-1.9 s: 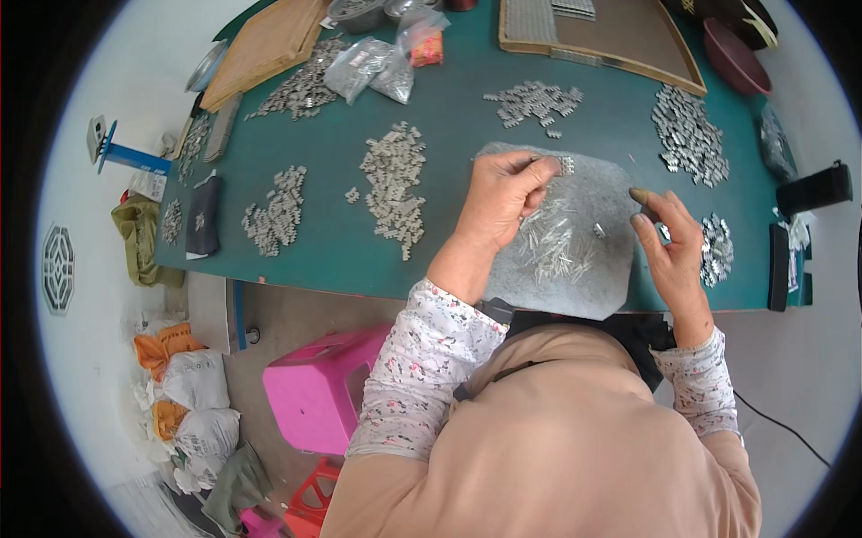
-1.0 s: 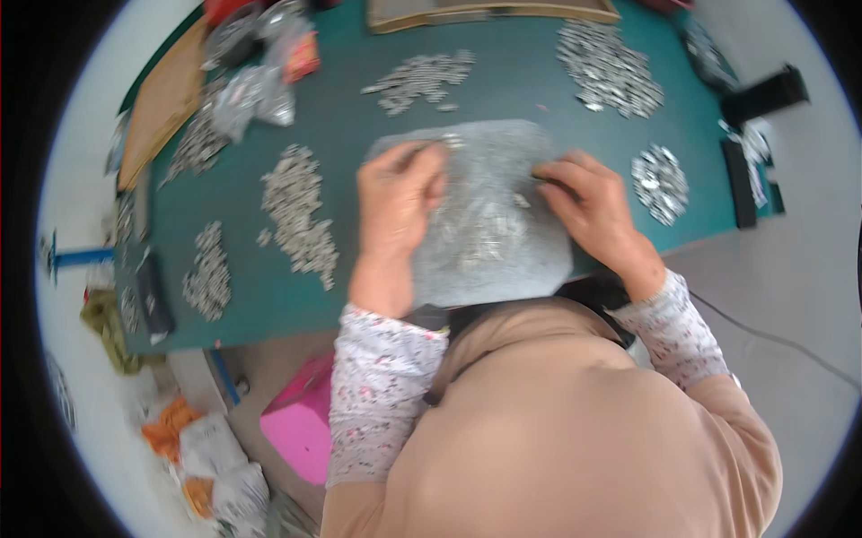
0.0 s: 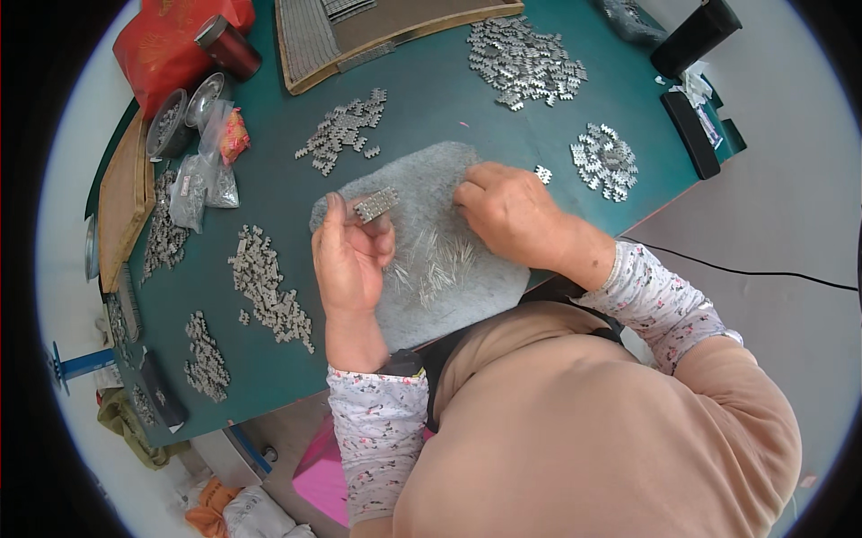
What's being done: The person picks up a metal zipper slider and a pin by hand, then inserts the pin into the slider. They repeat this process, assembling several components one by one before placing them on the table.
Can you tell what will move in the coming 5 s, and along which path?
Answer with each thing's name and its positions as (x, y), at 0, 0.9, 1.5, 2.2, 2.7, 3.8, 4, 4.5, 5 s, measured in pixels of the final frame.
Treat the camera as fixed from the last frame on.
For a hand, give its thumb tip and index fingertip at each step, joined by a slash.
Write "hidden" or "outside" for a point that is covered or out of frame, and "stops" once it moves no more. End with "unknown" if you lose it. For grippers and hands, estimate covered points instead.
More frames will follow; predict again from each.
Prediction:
metal watch band strip: (374, 204) (437, 203) (517, 196) (489, 199) (475, 217) (451, 242) (426, 249) (359, 240) (364, 241)
left hand: (323, 193)/(372, 200) (428, 192)/(442, 197) (457, 208)/(451, 193) (471, 229)/(471, 216) (455, 239)/(457, 221) (442, 254)/(442, 243) (424, 255)/(426, 246) (357, 247)/(359, 239) (364, 249)/(366, 241)
right hand: (477, 213)/(474, 206) (446, 195)/(442, 188) (524, 181)/(514, 191) (486, 206)/(482, 199) (476, 226)/(470, 220) (464, 249)/(461, 234) (453, 247)/(445, 235) (425, 212)/(417, 206) (422, 214)/(411, 205)

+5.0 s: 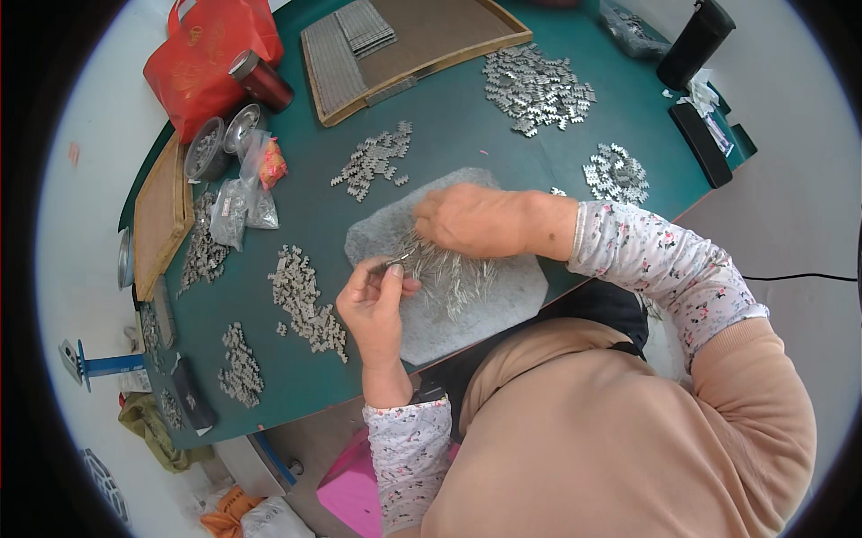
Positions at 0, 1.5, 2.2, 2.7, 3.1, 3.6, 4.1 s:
metal watch band strip: (395, 260) (424, 244) (424, 255) (440, 243) (437, 241) (465, 222) (470, 217)
left hand: (395, 267)/(396, 260) (427, 251)/(428, 243) (436, 253)/(437, 249) (437, 250)/(441, 243) (436, 243)/(442, 236) (447, 226)/(456, 229) (450, 226)/(456, 227)
right hand: (448, 235)/(438, 227) (449, 229)/(431, 225) (451, 245)/(441, 240) (457, 260)/(442, 233) (459, 264)/(446, 233) (475, 243)/(458, 211) (472, 238)/(456, 206)

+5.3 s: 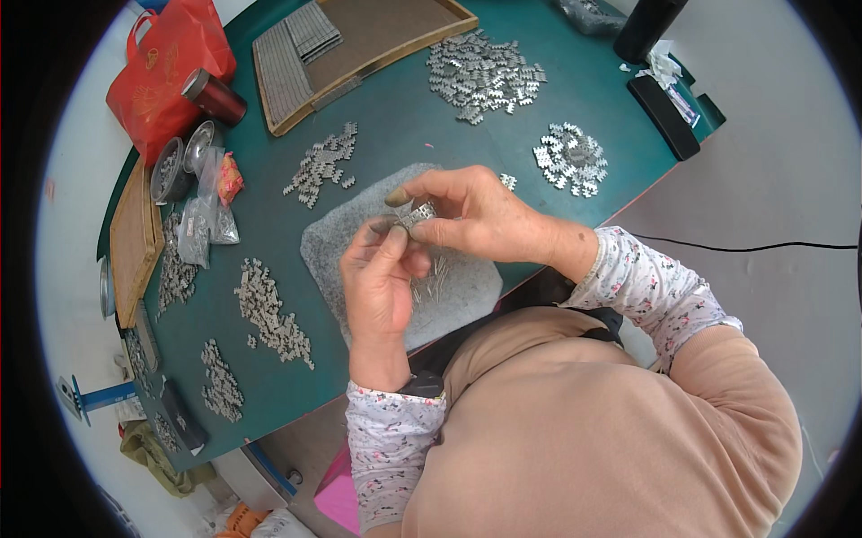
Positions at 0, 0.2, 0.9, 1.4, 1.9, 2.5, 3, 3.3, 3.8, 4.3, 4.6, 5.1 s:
metal watch band strip: (414, 215) (413, 215) (414, 227) (416, 229) (421, 216) (357, 195) (342, 190) (378, 198) (395, 208) (384, 199) (394, 206) (370, 203)
small metal band link: hidden hidden hidden hidden hidden hidden (396, 203) (395, 201) (387, 185) hidden hidden hidden
left hand: (398, 227)/(401, 220) (397, 226)/(398, 220) (400, 232)/(405, 219) (399, 233)/(406, 232) (399, 211)/(410, 204) (343, 191)/(366, 191) (335, 193)/(349, 188) (384, 205)/(387, 189) (392, 205)/(385, 191) (388, 204)/(384, 196) (400, 212)/(407, 205) (359, 197)/(370, 200)
right hand: (415, 235)/(396, 205) (417, 233)/(395, 207) (417, 249)/(403, 223) (420, 244)/(405, 225) (424, 232)/(405, 202) (463, 126)/(462, 121) (422, 222)/(407, 205) (425, 222)/(422, 211) (397, 197)/(397, 181) (408, 205)/(407, 190) (422, 206)/(417, 189) (480, 130)/(492, 129)

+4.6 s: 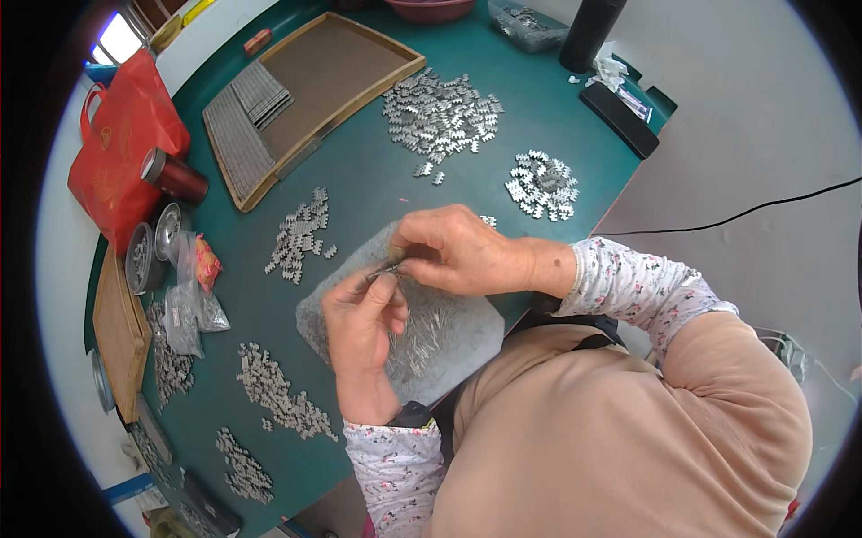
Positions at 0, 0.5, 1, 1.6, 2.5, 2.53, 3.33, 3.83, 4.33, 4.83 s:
metal watch band strip: (384, 270) (359, 271) (347, 272) (354, 274) (346, 272) (346, 272) (334, 258) (342, 310) (335, 331) (341, 330)
left hand: (390, 275)/(395, 266) (346, 268)/(358, 268) (351, 272)/(357, 268) (372, 266)/(371, 260) (361, 265)/(367, 262) (360, 265)/(366, 262) (352, 244)/(353, 244) (362, 297)/(361, 292) (351, 317)/(351, 311) (357, 319)/(358, 315)
right hand: (413, 267)/(404, 251) (447, 173)/(458, 169) (423, 237)/(419, 226) (407, 252)/(398, 239) (422, 174)/(419, 161) (422, 173)/(420, 160) (406, 232)/(400, 226) (430, 242)/(423, 236) (431, 242)/(424, 234) (436, 246)/(432, 236)

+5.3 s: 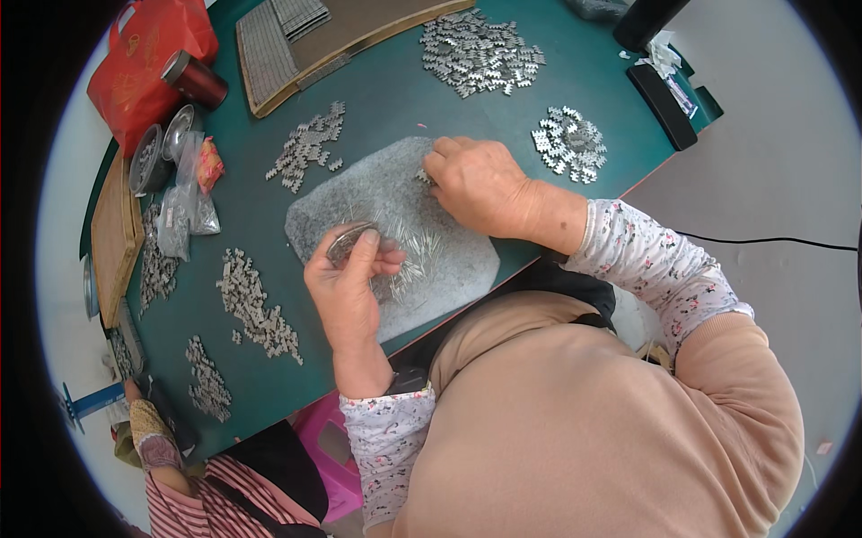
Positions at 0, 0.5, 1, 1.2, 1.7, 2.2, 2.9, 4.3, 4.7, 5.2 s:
metal watch band strip: (349, 238) (351, 245) (366, 249) (367, 249) (350, 262) (355, 260) (372, 254) stops
left hand: (370, 232)/(372, 225) (375, 238)/(375, 231) (387, 243)/(387, 233) (388, 242)/(387, 230) (372, 254)/(374, 248) (378, 251)/(379, 245) (393, 252)/(395, 240) (394, 251)/(398, 243) stops
right hand: (439, 190)/(443, 174) (448, 201)/(436, 188) (413, 233)/(406, 217) (415, 237)/(408, 225) (427, 235)/(420, 225) (425, 230)/(423, 224) (407, 230)/(409, 220) (418, 215)/(403, 201) (401, 234)/(398, 228) (402, 235)/(402, 232)

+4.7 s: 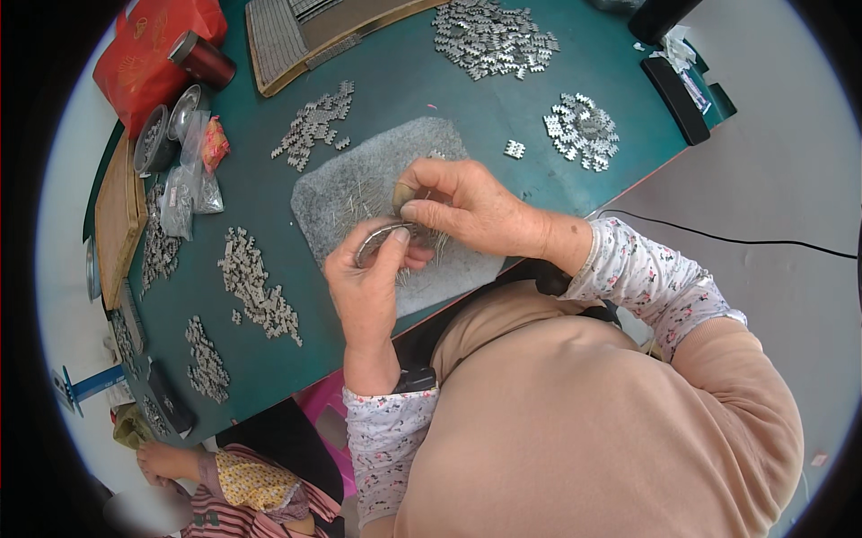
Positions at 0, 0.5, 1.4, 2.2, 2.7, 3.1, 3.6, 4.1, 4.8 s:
metal watch band strip: (380, 234) (381, 235) (379, 240) (348, 248) (355, 243) (375, 228) (379, 233) (382, 225) (400, 221)
left hand: (403, 231)/(407, 221) (405, 234)/(409, 222) (404, 235)/(413, 226) (370, 238)/(374, 233) (375, 232)/(384, 227) (393, 222)/(403, 217) (399, 223)/(409, 218) (401, 215)/(414, 202) (409, 229)/(416, 214)
right hand: (408, 214)/(404, 208) (408, 216)/(408, 212) (422, 238)/(411, 219) (400, 195)/(396, 188) (405, 190)/(392, 177) (399, 200)/(393, 194) (405, 213)/(397, 199) (426, 233)/(408, 202) (433, 233)/(420, 202)

